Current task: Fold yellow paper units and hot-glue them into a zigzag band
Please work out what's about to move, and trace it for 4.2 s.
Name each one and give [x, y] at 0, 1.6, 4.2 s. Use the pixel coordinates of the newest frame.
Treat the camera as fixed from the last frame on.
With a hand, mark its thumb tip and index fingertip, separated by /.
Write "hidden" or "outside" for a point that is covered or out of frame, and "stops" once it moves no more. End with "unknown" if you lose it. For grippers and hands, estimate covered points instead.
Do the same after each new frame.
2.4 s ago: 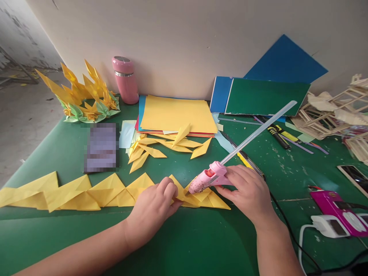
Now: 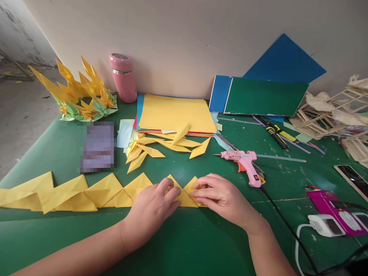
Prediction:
right hand: [196, 196]/[188, 200] [194, 197]/[181, 208] [218, 194]/[222, 184]

